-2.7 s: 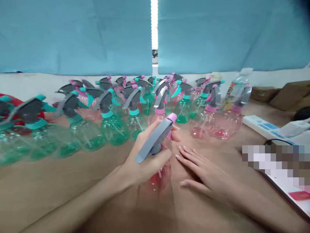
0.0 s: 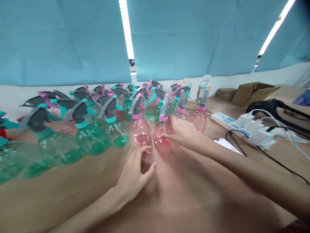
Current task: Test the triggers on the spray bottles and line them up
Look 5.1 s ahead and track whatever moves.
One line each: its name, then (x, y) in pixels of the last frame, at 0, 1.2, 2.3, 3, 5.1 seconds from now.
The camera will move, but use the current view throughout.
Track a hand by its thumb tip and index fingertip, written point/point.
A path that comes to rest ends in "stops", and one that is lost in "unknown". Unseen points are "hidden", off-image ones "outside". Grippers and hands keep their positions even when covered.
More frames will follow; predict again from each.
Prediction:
pink spray bottle with grey trigger: (163, 127) (160, 120) stops
pink spray bottle with grey trigger: (181, 113) (181, 113) (185, 146) (139, 163) hidden
left hand: (153, 161)/(152, 148) (153, 160)/(155, 152) (201, 135)/(189, 115) (143, 152)/(149, 147) unknown
right hand: (161, 134)/(168, 125) (181, 116)/(187, 111) (178, 159)/(184, 147) (157, 183)/(154, 157) (167, 176)/(165, 156)

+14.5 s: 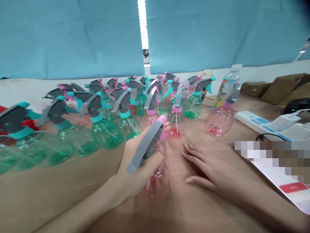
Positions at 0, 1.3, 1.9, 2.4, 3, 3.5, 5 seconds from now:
pink spray bottle with grey trigger: (154, 164) (154, 164) (153, 171) (157, 165) (196, 170) (215, 143) (198, 115)
left hand: (159, 150)/(160, 152) (160, 148)/(162, 150) (162, 156)/(167, 152) (164, 149)/(160, 153) (209, 147)/(215, 144) (250, 141)/(224, 102) (194, 170)/(201, 156)
right hand: (186, 180)/(183, 154) (186, 179)/(181, 154) (186, 179)/(182, 154) (186, 171)/(181, 154) (195, 205)/(193, 157) (213, 165)/(214, 138) (208, 124)/(212, 115)

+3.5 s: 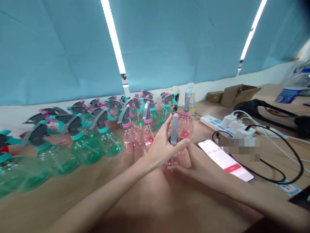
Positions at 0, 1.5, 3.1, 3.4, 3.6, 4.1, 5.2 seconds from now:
pink spray bottle with grey trigger: (174, 145) (167, 125) stops
pink spray bottle with grey trigger: (186, 120) (185, 119) (146, 163) (127, 172) (120, 176) (114, 179) (122, 173)
left hand: (188, 140)/(174, 115) (167, 172)/(172, 158) (154, 166)/(147, 135) (135, 157)/(134, 141) (123, 158)/(126, 147) (116, 164)/(113, 162) (126, 159)/(126, 156)
right hand: (172, 163)/(171, 142) (173, 131)/(176, 124) (141, 179)/(136, 153) (109, 206)/(115, 164) (108, 218)/(119, 160) (147, 185)/(145, 163) (151, 188)/(147, 163)

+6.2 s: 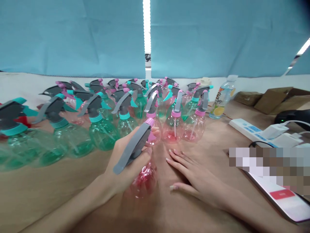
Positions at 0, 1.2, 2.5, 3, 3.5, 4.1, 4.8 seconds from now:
left hand: (150, 149)/(148, 149) (148, 148)/(152, 147) (150, 148)/(147, 151) (144, 152)/(152, 149) (142, 153)/(144, 149) (145, 152)/(151, 145) (146, 151)/(155, 140)

